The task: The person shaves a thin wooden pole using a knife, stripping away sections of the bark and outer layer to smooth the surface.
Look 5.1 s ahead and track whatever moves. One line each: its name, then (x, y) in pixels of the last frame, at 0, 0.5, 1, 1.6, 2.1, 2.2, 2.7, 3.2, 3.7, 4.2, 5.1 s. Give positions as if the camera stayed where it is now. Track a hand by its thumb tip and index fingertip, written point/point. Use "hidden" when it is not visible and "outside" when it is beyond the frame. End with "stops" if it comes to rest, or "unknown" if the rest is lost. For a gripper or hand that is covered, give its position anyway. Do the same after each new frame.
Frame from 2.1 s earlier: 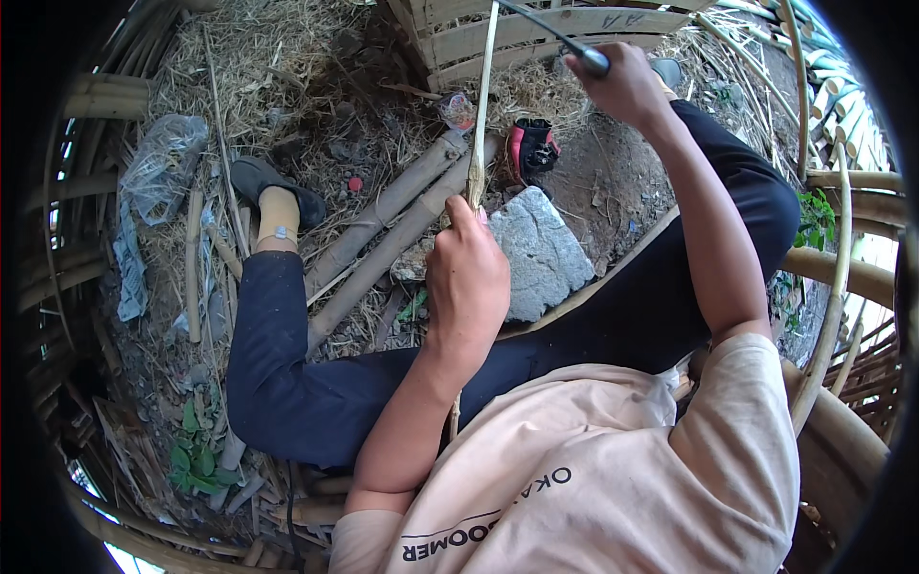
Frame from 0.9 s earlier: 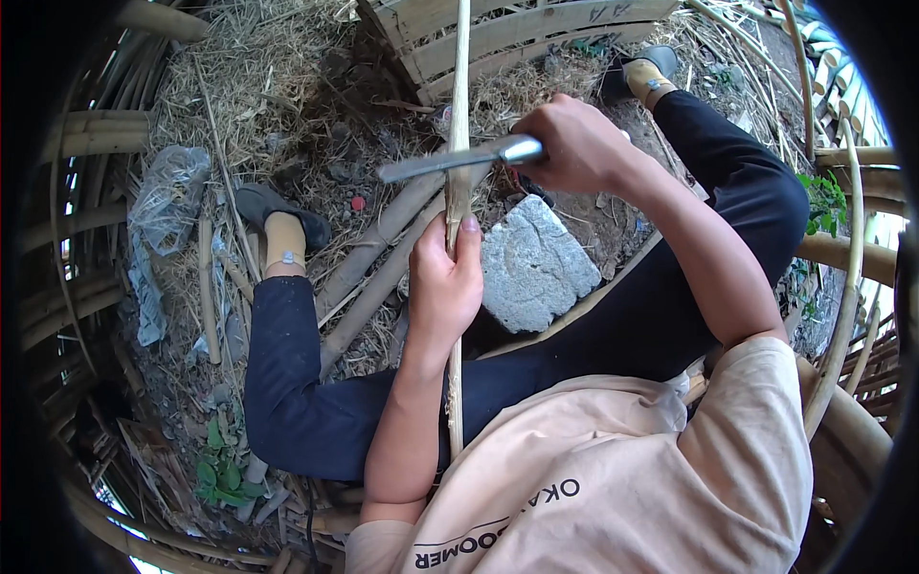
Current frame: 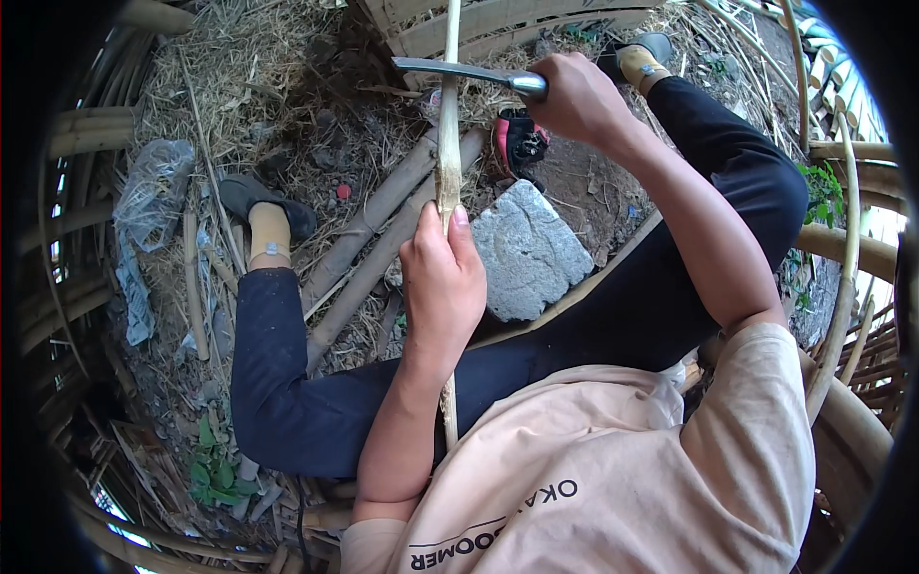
steel knife: (503, 77) (482, 138) (541, 43) (480, 139) (495, 103) (533, 38) (482, 138) (478, 153) (536, 47) (481, 140) (570, 17)
left hand: (460, 210)/(458, 227) (461, 211)/(459, 225) (460, 218)/(456, 232) (460, 208)/(460, 226) (458, 205)/(459, 225) (460, 208)/(461, 230) (458, 199)/(464, 219) (454, 204)/(445, 201) (473, 210)/(469, 221) (469, 201)/(478, 223) (475, 209)/(475, 229)
right hand: (533, 99)/(535, 92) (527, 155)/(527, 142) (568, 73)/(564, 59) (525, 148)/(522, 136) (539, 95)/(542, 86) (567, 68)/(569, 61) (532, 149)/(525, 139) (529, 153)/(528, 142) (551, 67)/(561, 66) (528, 152)/(524, 140) (568, 37)/(579, 41)

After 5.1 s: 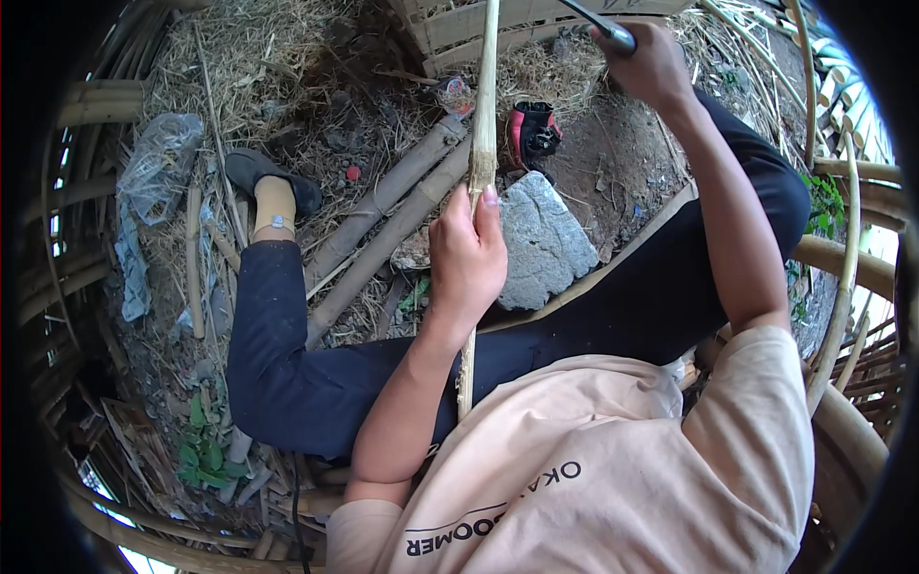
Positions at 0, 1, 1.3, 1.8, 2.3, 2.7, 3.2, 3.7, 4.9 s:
steel knife: (592, 17) (579, 28) (523, 91) (505, 121) (505, 128) (498, 130) (501, 123) (520, 63) (542, 57)
left hand: (490, 193)/(489, 213) (489, 196)/(490, 216) (488, 188)/(497, 212) (493, 190)/(494, 207) (491, 194)/(486, 208) (481, 195)/(474, 201) (482, 200)/(470, 202) (479, 200)/(469, 205) (497, 203)/(490, 210)
right hand: (589, 36)/(599, 41) (592, 46)/(599, 43) (561, 103)/(559, 95) (549, 138)/(554, 126) (551, 140)/(556, 128) (537, 152)/(549, 139) (545, 133)/(545, 122) (568, 81)/(566, 74) (573, 80)/(564, 69)

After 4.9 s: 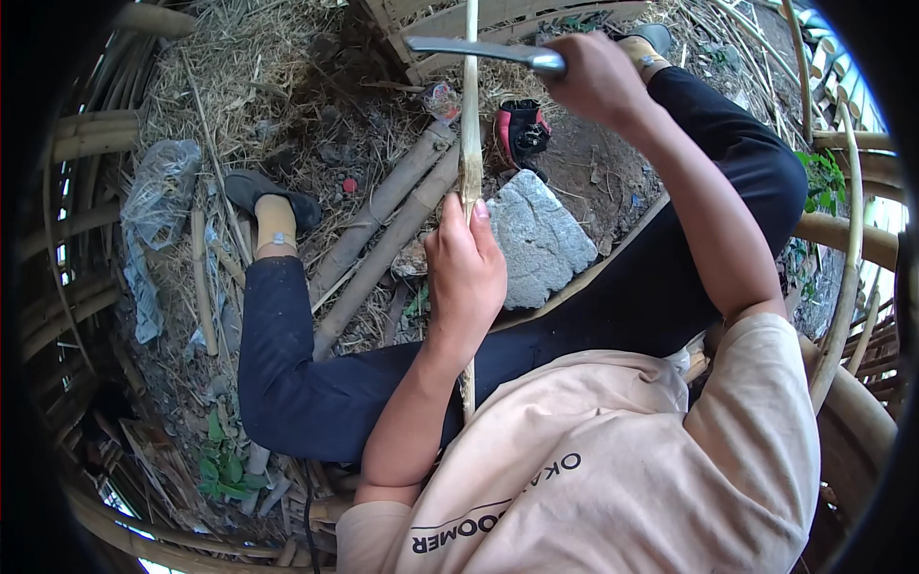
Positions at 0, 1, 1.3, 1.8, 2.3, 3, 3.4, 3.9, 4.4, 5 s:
thin wooden pole: (471, 178) (456, 176) (455, 172) (453, 180) (461, 169) (455, 184) (446, 174) (451, 177) (435, 174) (466, 184)
steel knife: (517, 55) (497, 93) (525, 49) (484, 132) (514, 66) (522, 62) (479, 119) (496, 91) (490, 82) (495, 70)
left hand: (481, 206)/(476, 213) (467, 202)/(464, 218) (462, 196)/(465, 213) (464, 202)/(462, 215) (469, 197)/(467, 211) (466, 208)/(460, 219) (457, 196)/(454, 206) (463, 204)/(458, 213) (447, 198)/(446, 211) (478, 212)/(462, 213)
right hand: (549, 74)/(540, 64) (540, 99)/(536, 88) (554, 71)/(546, 60) (524, 137)/(519, 125) (535, 85)/(536, 80) (563, 78)/(556, 71) (527, 122)/(522, 116) (546, 87)/(542, 76) (522, 91)/(522, 85) (545, 83)/(539, 75)

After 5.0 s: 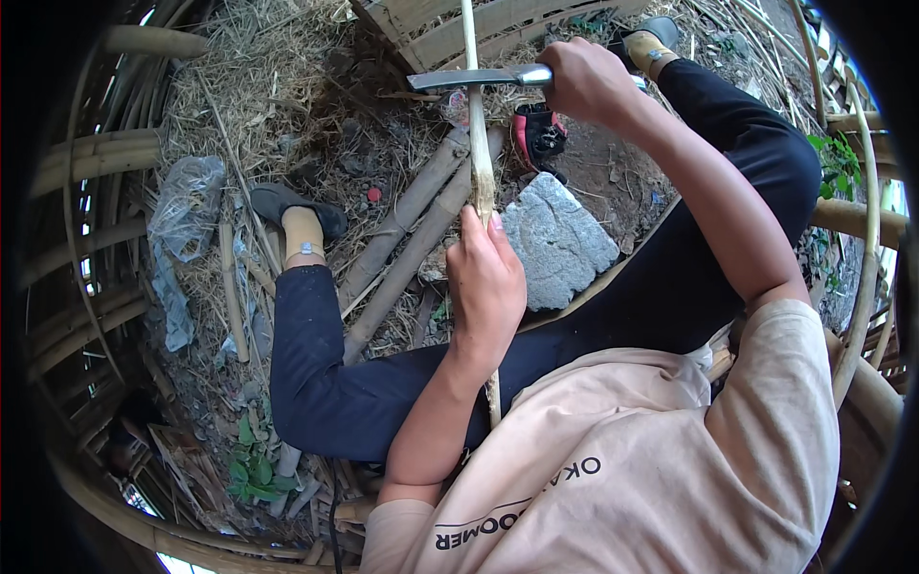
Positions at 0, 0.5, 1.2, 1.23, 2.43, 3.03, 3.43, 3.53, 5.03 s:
thin wooden pole: (484, 189) (483, 187) (484, 193) (483, 192) (495, 205) (491, 195) (482, 187) (482, 188) (474, 184)
steel knife: (505, 76) (548, 25) (518, 58) (517, 57) (526, 47) (542, 28) (535, 45) (524, 59) (525, 48)
left hand: (497, 217)/(482, 217) (496, 213)/(490, 219) (497, 217)/(490, 227) (497, 217)/(489, 227) (512, 230)/(490, 222) (493, 215)/(506, 231) (483, 203)/(492, 226) (485, 205)/(492, 224) (476, 200)/(491, 220)
right hand: (555, 85)/(549, 78) (568, 46)/(574, 40) (557, 74)/(553, 66) (558, 72)/(554, 64) (583, 55)/(584, 47) (547, 48)/(558, 43) (541, 63)/(564, 60) (542, 71)/(559, 67) (546, 65)/(549, 53)

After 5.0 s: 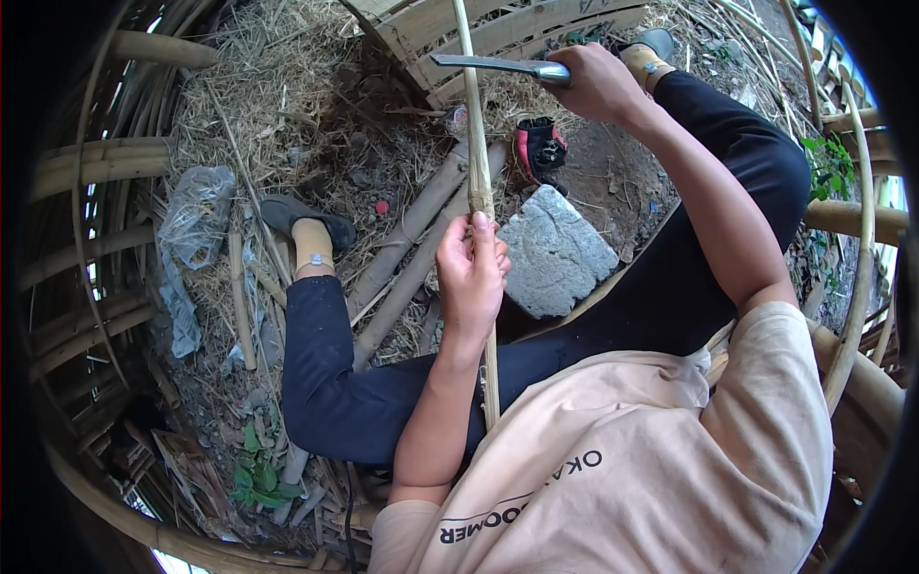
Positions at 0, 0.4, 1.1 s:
steel knife: (526, 66) (516, 92) (503, 133)
right hand: (546, 82)/(549, 70) (548, 104)/(541, 92) (540, 134)/(540, 121)

